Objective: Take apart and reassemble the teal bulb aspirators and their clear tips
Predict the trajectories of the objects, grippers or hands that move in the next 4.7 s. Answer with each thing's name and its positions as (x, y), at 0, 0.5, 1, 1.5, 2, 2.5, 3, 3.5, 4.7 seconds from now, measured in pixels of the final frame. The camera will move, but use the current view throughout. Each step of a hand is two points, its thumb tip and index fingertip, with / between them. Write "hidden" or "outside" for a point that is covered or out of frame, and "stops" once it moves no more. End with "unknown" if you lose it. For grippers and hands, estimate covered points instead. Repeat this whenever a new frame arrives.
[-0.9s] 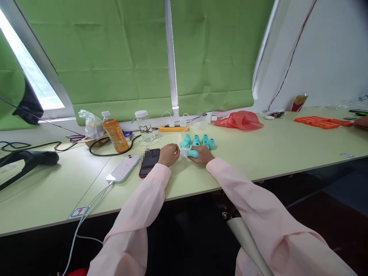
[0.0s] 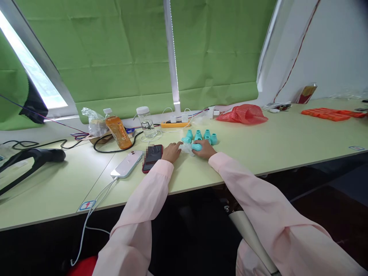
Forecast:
teal bulb aspirator: (197, 147) (196, 147) (196, 148) (196, 148) (196, 151) (195, 151) (206, 144) (225, 138) (223, 139)
clear aspirator tip: (187, 147) (188, 145) (186, 147) (188, 146) (187, 148) (187, 148) (198, 138) (230, 128) (226, 128)
clear plastic cap: hidden hidden (183, 166) (183, 166) (183, 166) (183, 166) (183, 166) (181, 152) (175, 153)
left hand: (180, 150)/(183, 144) (185, 155)/(189, 153) (182, 141)/(181, 138) (186, 144)/(185, 142) (187, 148)/(186, 146) (186, 148)/(186, 147) (189, 150)/(187, 143) (184, 155)/(184, 151) (171, 144)/(173, 141)
right hand: (193, 150)/(191, 147) (190, 149)/(191, 146) (191, 150)/(190, 144) (190, 150)/(191, 145) (191, 152)/(190, 147) (189, 153)/(189, 150) (202, 144)/(201, 139) (225, 132)/(228, 129) (221, 133)/(229, 123)

